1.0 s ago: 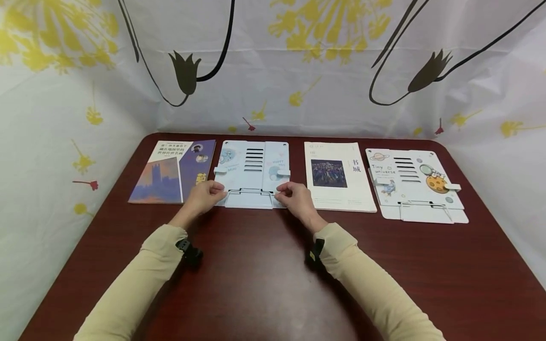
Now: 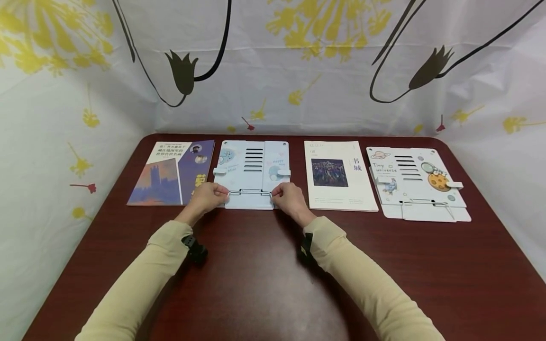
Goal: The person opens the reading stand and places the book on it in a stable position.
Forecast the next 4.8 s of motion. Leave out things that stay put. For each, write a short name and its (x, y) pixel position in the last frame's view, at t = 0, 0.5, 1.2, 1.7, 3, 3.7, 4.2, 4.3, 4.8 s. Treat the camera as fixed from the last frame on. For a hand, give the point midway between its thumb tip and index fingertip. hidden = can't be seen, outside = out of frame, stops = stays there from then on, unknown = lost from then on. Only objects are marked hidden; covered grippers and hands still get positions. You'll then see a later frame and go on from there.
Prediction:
left hand: (233, 197) (232, 198) (231, 200) (230, 202) (229, 199) (217, 154) (221, 158) stops
right hand: (277, 198) (278, 199) (279, 199) (278, 201) (284, 193) (299, 160) (295, 162) stops

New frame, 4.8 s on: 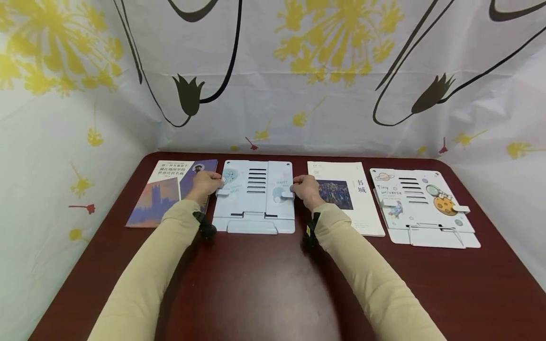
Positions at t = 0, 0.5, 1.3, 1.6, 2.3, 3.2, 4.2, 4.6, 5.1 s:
left hand: (226, 180) (225, 178) (224, 175) (224, 174) (221, 168) (278, 143) (285, 153) stops
right hand: (298, 184) (297, 182) (299, 180) (301, 180) (302, 180) (303, 182) (305, 187) (306, 190) (304, 193)

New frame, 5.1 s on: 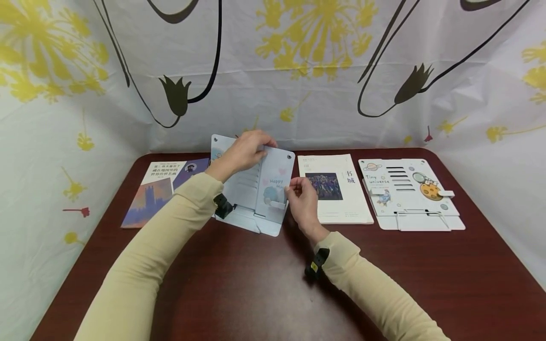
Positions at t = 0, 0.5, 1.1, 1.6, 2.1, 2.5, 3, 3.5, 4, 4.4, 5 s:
light blue folding reading stand: (248, 187) (247, 189) (247, 190) (251, 194) (248, 200) (244, 200) stops
left hand: (276, 150) (275, 154) (273, 161) (267, 172) (250, 183) (246, 186) (248, 186) (246, 183) stops
right hand: (293, 186) (290, 193) (294, 187) (285, 190) (272, 201) (270, 204) (269, 208) (268, 209) stops

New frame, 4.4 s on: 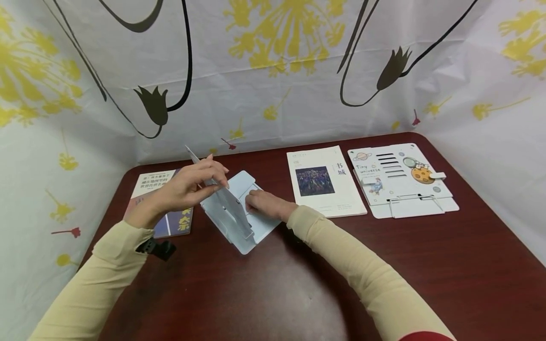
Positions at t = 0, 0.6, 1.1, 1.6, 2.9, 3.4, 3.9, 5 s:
left hand: (226, 187) (225, 188) (226, 188) (231, 186) (255, 176) (250, 180) (245, 185) (254, 189)
right hand: (255, 210) (255, 208) (256, 205) (259, 200) (261, 195) (263, 198) (261, 203) (254, 208)

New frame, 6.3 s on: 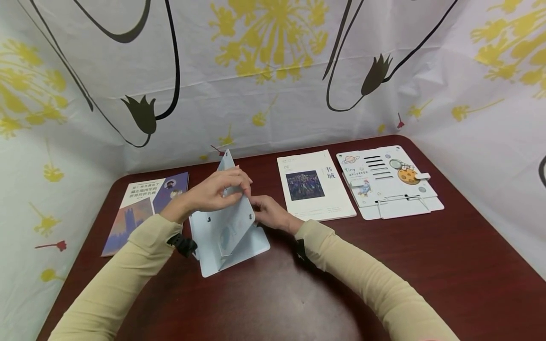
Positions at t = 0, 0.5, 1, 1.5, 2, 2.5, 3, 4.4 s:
light blue folding reading stand: (229, 212) (230, 212) (229, 212) (229, 213) (229, 214) (229, 214) (229, 212) (231, 196)
left hand: (250, 195) (251, 195) (251, 194) (250, 191) (250, 190) (250, 190) (251, 187) (204, 172)
right hand: (247, 213) (248, 215) (247, 214) (249, 214) (255, 219) (248, 239) (251, 234) (273, 195)

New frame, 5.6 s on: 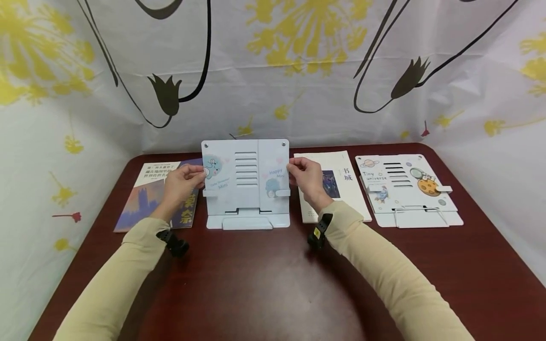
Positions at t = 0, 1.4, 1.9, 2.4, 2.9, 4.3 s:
purple Monet art book: (159, 194) (160, 193) (160, 193) (154, 197) (144, 191) (192, 144)
left hand: (210, 171) (133, 185) (133, 193) (126, 193) (110, 192) (156, 145)
right hand: (292, 164) (196, 206) (195, 205) (196, 207) (194, 204) (243, 151)

